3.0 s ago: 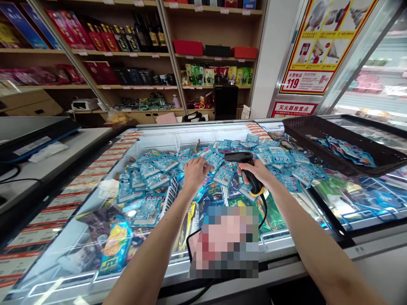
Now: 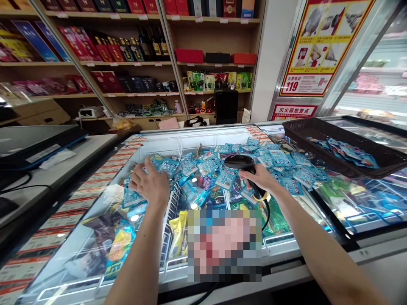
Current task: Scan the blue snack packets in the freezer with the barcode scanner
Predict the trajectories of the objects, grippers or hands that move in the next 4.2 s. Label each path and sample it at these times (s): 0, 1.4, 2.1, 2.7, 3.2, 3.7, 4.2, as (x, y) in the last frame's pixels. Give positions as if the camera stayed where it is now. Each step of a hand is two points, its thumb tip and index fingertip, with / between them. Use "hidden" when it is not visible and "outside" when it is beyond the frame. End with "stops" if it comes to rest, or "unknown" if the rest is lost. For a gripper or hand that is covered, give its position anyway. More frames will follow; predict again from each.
left hand: (164, 170)/(151, 158) (204, 169)/(199, 165) unknown
right hand: (241, 173)/(242, 178) (243, 173)/(242, 176) (239, 176)/(242, 179) (238, 178)/(241, 181) stops

